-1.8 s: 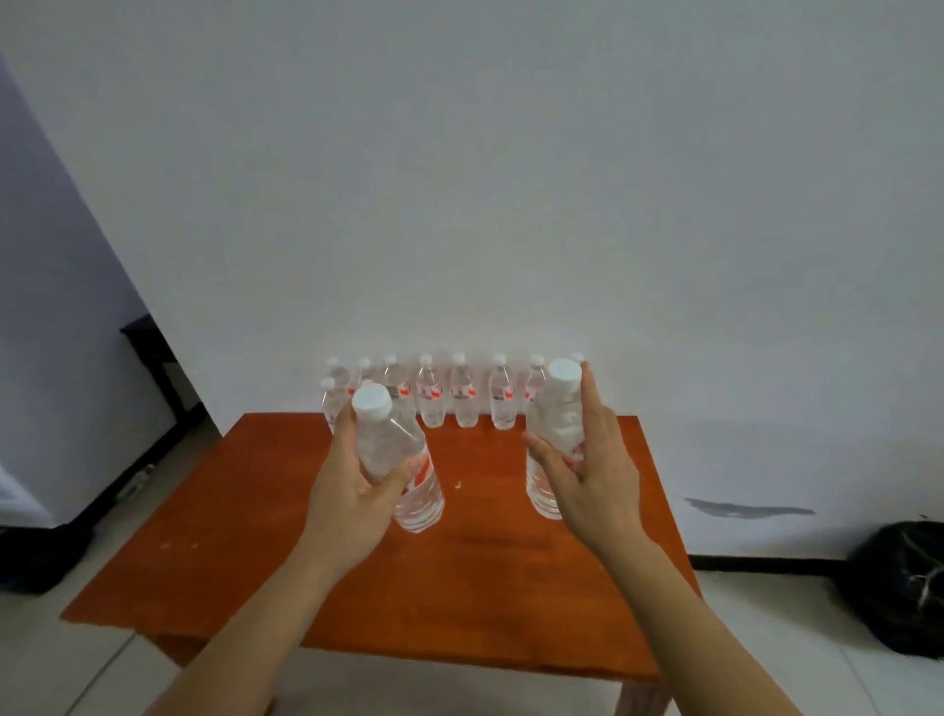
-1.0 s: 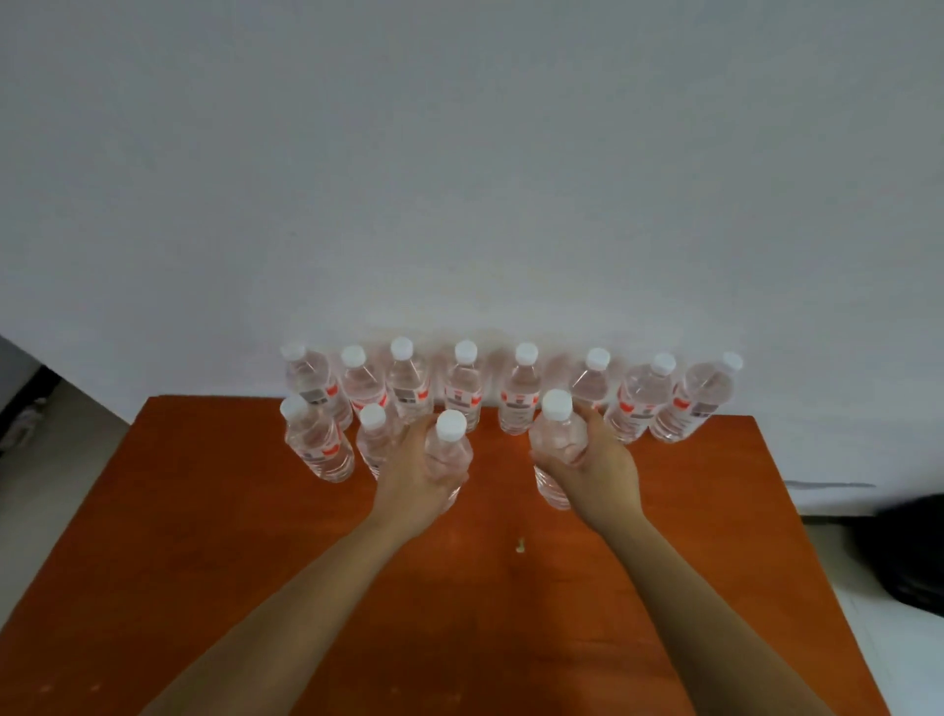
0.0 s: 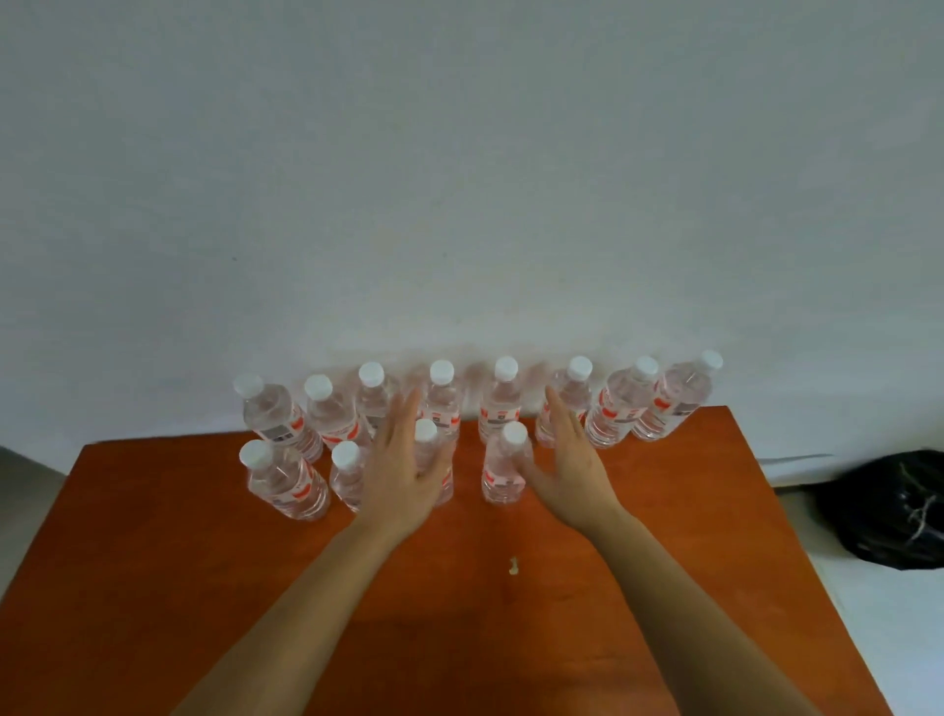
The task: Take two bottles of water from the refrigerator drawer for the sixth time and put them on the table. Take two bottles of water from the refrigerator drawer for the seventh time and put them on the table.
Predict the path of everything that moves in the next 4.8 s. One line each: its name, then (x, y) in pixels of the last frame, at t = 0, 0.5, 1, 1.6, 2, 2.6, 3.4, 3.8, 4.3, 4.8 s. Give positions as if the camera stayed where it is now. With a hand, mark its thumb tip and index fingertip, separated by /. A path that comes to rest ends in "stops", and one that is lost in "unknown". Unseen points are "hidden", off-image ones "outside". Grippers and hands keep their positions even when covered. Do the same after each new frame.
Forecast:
left hand: (453, 431)/(418, 381) (569, 383)/(522, 294) outside unknown
right hand: (509, 444)/(550, 381) (779, 429)/(872, 357) unknown

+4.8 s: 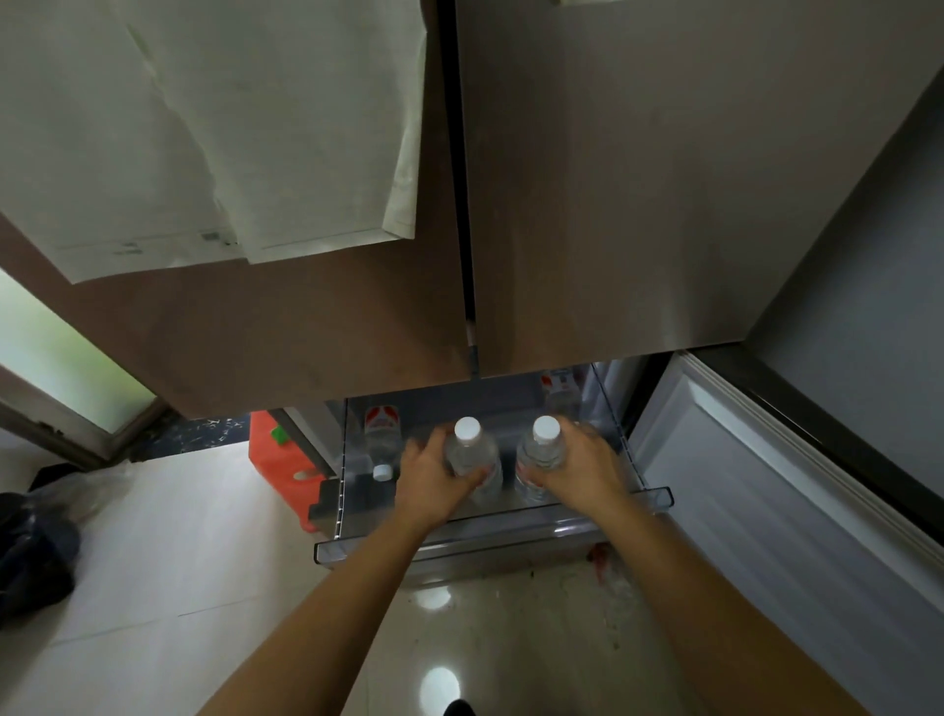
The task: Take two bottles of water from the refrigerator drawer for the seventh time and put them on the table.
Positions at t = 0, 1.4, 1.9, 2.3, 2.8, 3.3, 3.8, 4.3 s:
clear water bottle with white cap: (474, 459) outside hidden hidden hidden hidden hidden hidden
clear water bottle with white cap: (540, 459) (263, 613) hidden hidden hidden hidden hidden hidden
left hand: (493, 471)/(456, 431) outside unknown
right hand: (520, 464)/(543, 425) (262, 645)/(258, 528) unknown

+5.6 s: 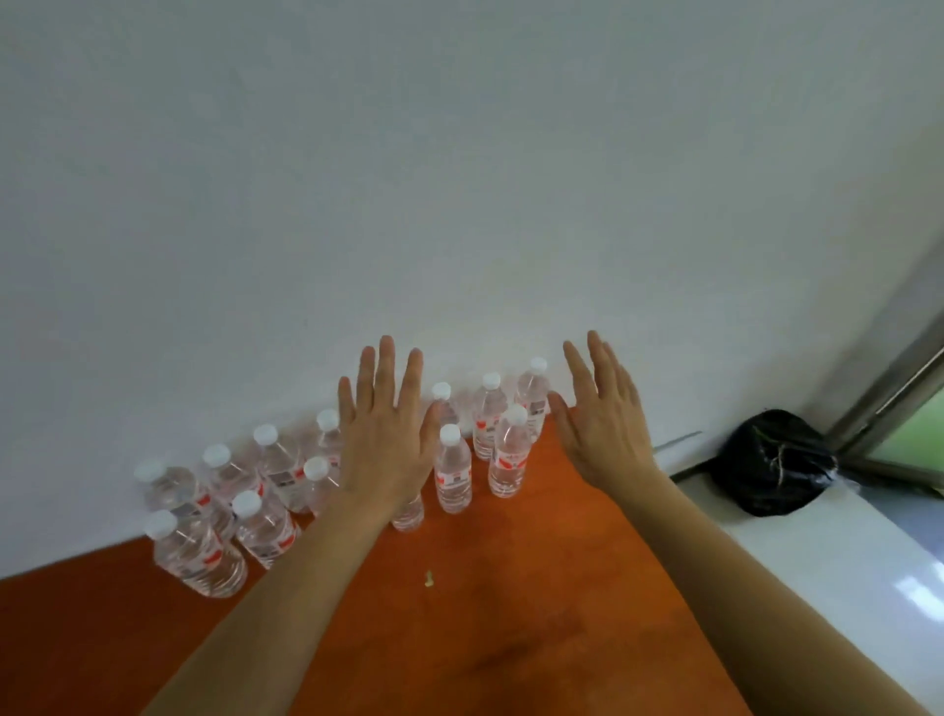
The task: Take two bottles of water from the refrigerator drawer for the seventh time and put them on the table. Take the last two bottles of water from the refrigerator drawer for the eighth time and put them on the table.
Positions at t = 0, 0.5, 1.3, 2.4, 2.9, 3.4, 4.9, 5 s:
left hand: (437, 396)/(410, 348) (843, 434)/(814, 332) unknown
right hand: (554, 391)/(571, 344) outside unknown

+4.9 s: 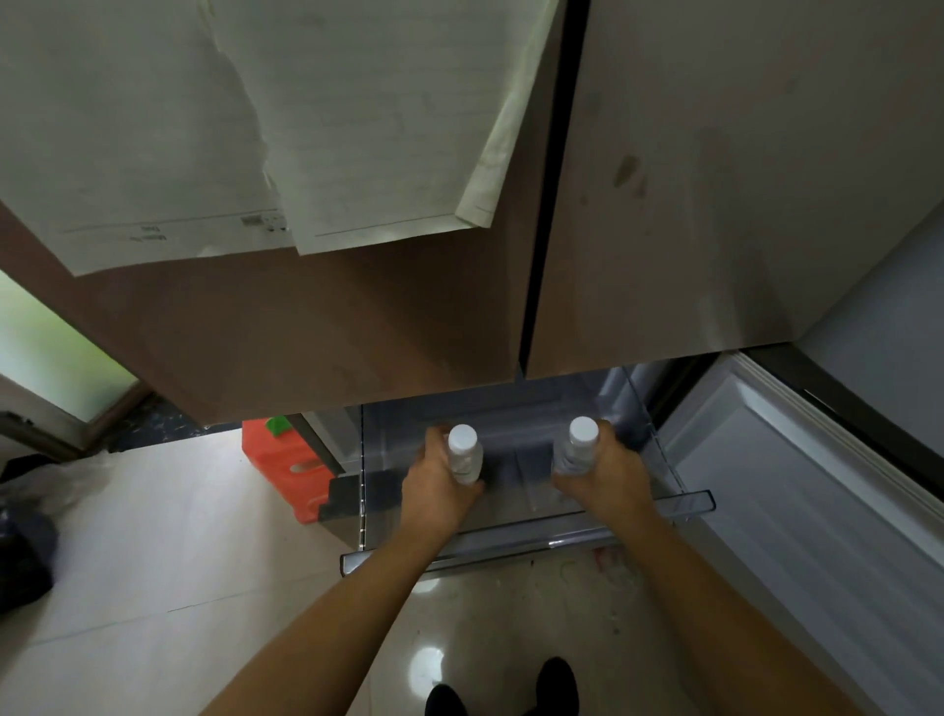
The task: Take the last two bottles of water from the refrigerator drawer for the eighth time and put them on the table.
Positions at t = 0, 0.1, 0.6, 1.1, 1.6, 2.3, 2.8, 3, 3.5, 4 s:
clear water bottle with white cap: (463, 456) (453, 459) (293, 551) hidden hidden hidden hidden hidden hidden hidden
clear water bottle with white cap: (577, 450) (574, 453) (432, 479) outside hidden hidden hidden hidden hidden hidden
left hand: (484, 482)/(452, 436) (475, 477)/(437, 439) (347, 536)/(245, 525) unknown
right hand: (551, 476)/(586, 432) (554, 474)/(579, 432) (420, 522)/(422, 431) outside unknown

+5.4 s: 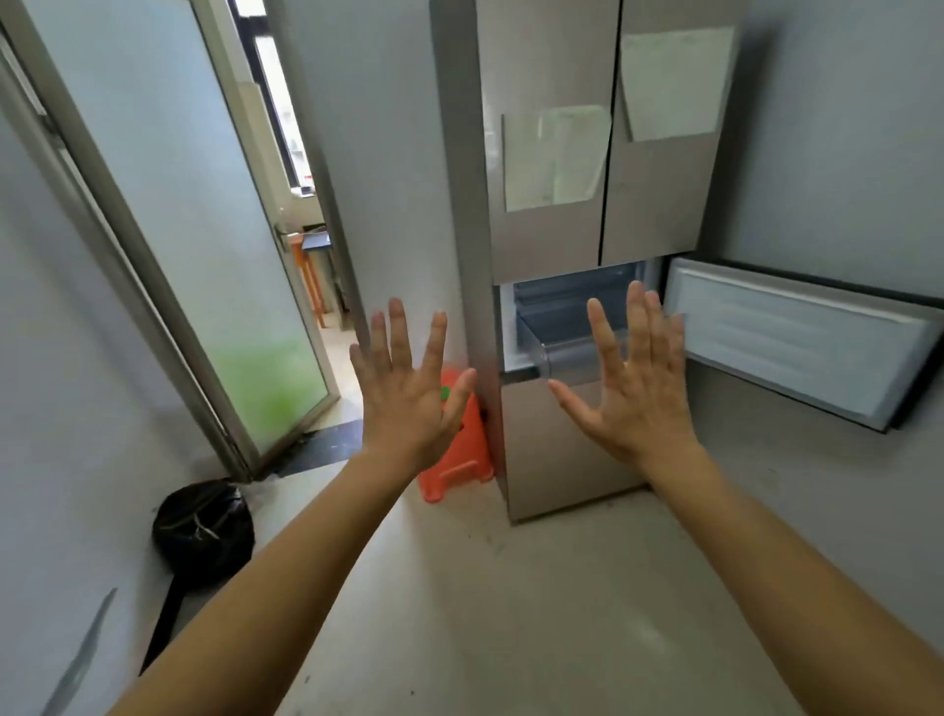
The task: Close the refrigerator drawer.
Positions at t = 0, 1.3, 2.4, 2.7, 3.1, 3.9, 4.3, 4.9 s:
clear plastic refrigerator drawer: (587, 337) (587, 337) (585, 321) (583, 322) (574, 319) (562, 316) stops
refrigerator compartment door with white lining: (799, 343) (799, 343) (799, 343) (799, 343) (799, 343) (799, 343) (803, 347) (757, 358)
left hand: (468, 372)/(434, 314) (617, 341)/(605, 317) (578, 341)/(571, 330) (568, 347)/(567, 323) (557, 344)/(556, 319) (666, 300)/(659, 288) (739, 284)/(738, 269) (751, 278)/(731, 274)
right hand: (555, 383)/(600, 299) (655, 334)/(671, 328) (610, 303)/(610, 310) (611, 318)/(624, 312) (593, 323)/(603, 306) (718, 280)/(718, 271) (810, 272)/(828, 292) (793, 282)/(794, 296)

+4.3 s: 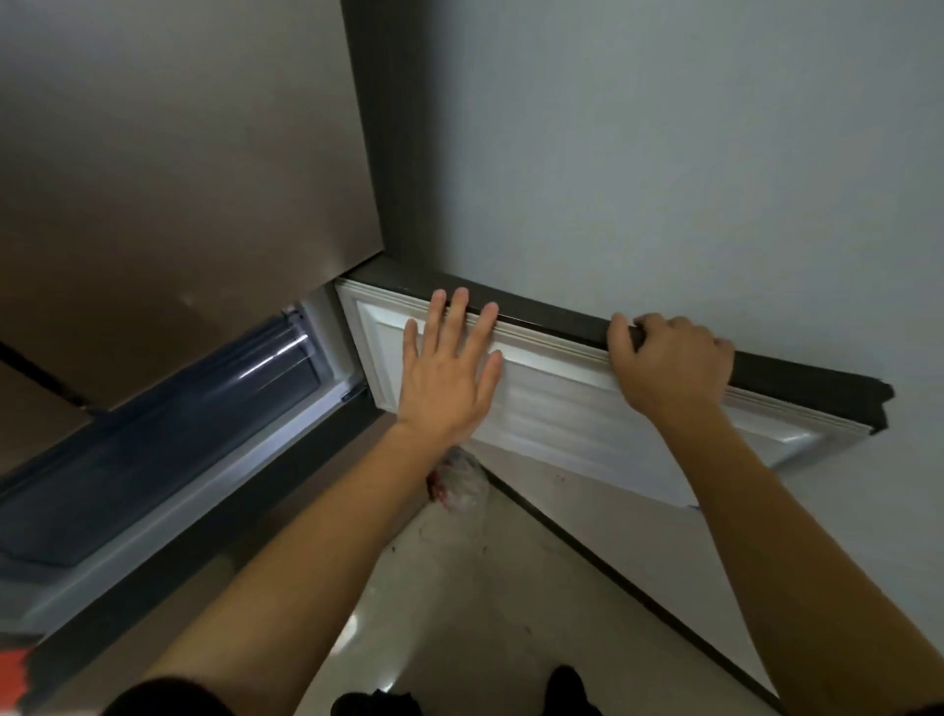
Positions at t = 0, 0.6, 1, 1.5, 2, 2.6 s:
refrigerator compartment door with white lining: (597, 387) (531, 437) (423, 537) (243, 465) (232, 469) (241, 450)
left hand: (495, 354)/(485, 305) (523, 385)/(476, 349) (335, 688)/(381, 607) outside outside outside
right hand: (625, 319)/(646, 338) (613, 387)/(600, 371) (427, 584)/(447, 497) (73, 655)/(217, 540) (66, 539)/(228, 420) (115, 516)/(207, 399)

